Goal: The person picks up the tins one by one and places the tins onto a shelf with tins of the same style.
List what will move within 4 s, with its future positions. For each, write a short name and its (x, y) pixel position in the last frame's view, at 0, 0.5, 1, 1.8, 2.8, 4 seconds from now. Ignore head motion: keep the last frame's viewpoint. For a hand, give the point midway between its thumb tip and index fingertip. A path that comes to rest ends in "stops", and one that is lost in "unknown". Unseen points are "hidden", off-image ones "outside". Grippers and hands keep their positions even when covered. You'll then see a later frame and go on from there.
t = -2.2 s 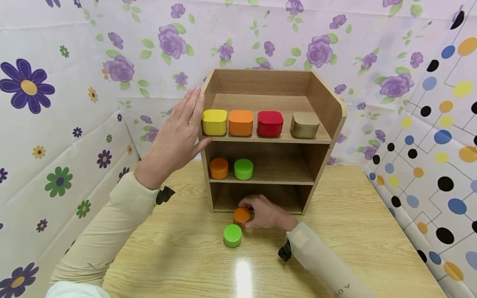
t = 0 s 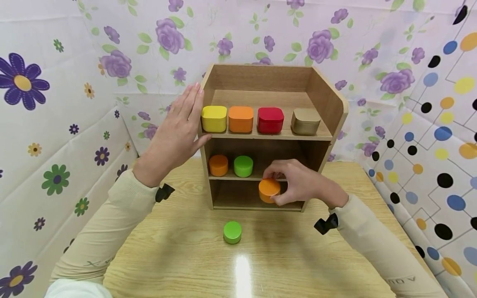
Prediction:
round orange tin: (269, 190) (268, 176) (269, 167) stops
right hand: (266, 188) (265, 175) (266, 167) (264, 165) (262, 168) (239, 202)

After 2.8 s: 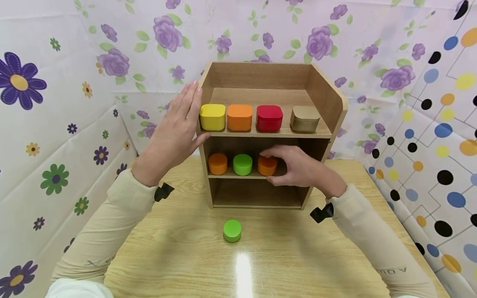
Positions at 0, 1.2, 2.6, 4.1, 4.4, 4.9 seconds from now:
round green tin: (233, 230) (233, 230) (232, 230) (254, 229) (263, 226) (277, 216)
right hand: (262, 167) (238, 201) (227, 226) (249, 230) (257, 227) (270, 215)

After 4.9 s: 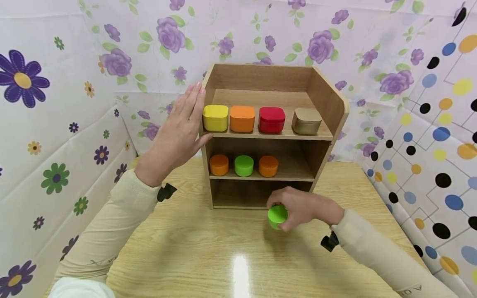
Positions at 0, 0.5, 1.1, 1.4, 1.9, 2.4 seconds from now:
round green tin: (278, 217) (287, 201) (290, 182) (291, 174) (291, 168) (292, 166)
right hand: (271, 216) (280, 200) (282, 183) (284, 174) (284, 169) (286, 168)

